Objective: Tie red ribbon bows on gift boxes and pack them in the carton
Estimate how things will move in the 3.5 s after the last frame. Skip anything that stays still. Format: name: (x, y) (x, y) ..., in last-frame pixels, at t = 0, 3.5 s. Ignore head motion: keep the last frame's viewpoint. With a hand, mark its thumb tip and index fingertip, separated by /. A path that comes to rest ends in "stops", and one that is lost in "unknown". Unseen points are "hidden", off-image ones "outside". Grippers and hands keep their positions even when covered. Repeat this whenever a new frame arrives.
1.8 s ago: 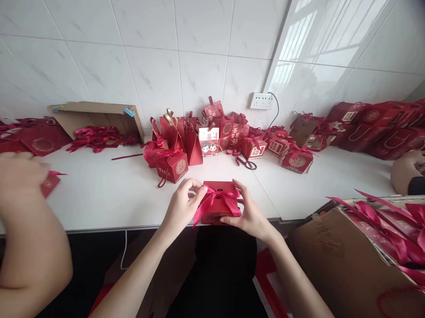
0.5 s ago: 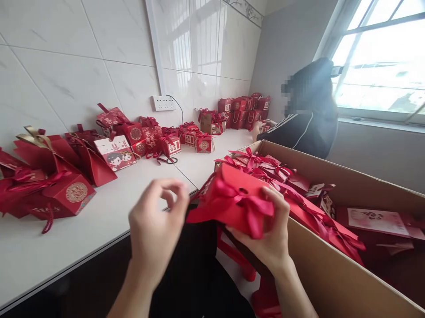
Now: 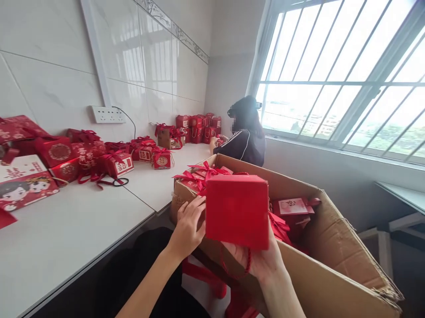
left hand: (201, 217)/(207, 203) outside

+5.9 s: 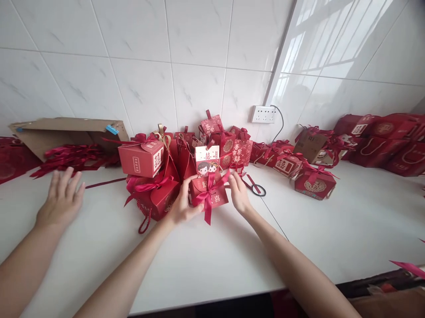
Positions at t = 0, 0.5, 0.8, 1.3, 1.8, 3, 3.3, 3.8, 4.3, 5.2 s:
right hand: (229, 175)/(223, 179) (215, 187)/(217, 189) (214, 194)/(217, 197) (218, 201)/(221, 204) (213, 186)/(216, 187) (217, 181)/(225, 188) (217, 182)/(221, 185) (218, 194)/(226, 195) (220, 193)/(228, 197) (213, 201)/(214, 197)

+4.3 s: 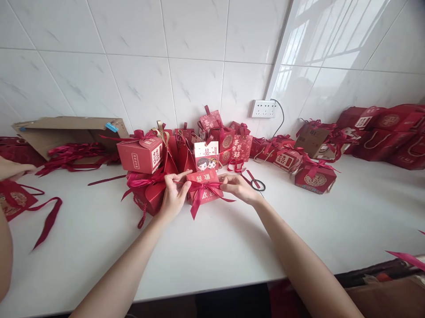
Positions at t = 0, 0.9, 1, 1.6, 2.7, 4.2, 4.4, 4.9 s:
left hand: (188, 181)/(181, 181) (193, 182)/(188, 188) (192, 182)/(188, 188) (193, 182)/(188, 188) (191, 184)/(186, 195) (194, 183)/(191, 186) (202, 191)/(201, 195) (206, 200)/(207, 203)
right hand: (219, 187)/(227, 191) (211, 196)/(213, 191) (213, 191)/(215, 195) (221, 205)/(220, 211) (219, 181)/(223, 187) (212, 200)/(210, 166) (209, 200)/(209, 167) (200, 199)/(216, 164)

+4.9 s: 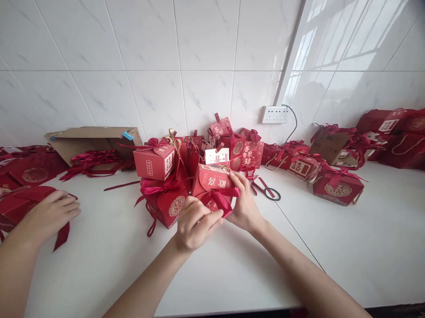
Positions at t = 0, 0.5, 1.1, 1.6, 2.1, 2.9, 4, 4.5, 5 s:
red gift box with gold characters and bow: (214, 187) (213, 191) (227, 177) (266, 213) outside hidden hidden hidden hidden
left hand: (220, 210)/(223, 213) (223, 221)/(227, 222) (190, 183)/(191, 189) (219, 211)/(218, 216) (311, 263)/(292, 233) unknown
right hand: (213, 208)/(230, 172) (217, 205)/(234, 175) (231, 190)/(238, 169) (301, 206)/(260, 211) outside unknown

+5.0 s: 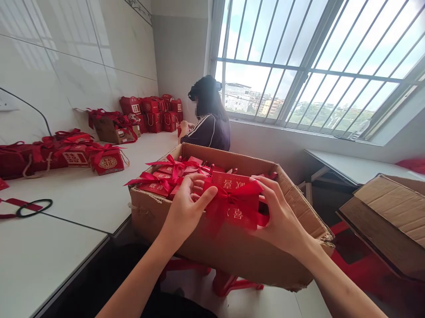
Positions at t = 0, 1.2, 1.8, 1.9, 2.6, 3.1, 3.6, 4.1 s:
red gift box with gold characters and bow: (234, 201) (228, 195) (229, 196) (229, 196) (231, 198) (234, 201) (239, 201) (267, 178)
left hand: (215, 186)/(206, 182) (218, 183)/(204, 190) (216, 177)/(203, 188) (216, 177)/(201, 189) (233, 198)/(224, 207) (258, 231)/(256, 240) (249, 212)/(244, 221) (233, 204)/(228, 201)
right hand: (240, 221)/(249, 180) (246, 190)/(239, 196) (253, 200)/(252, 215) (254, 202)/(254, 217) (231, 214)/(249, 171) (241, 211)/(258, 173) (238, 218)/(260, 176) (286, 173)/(271, 175)

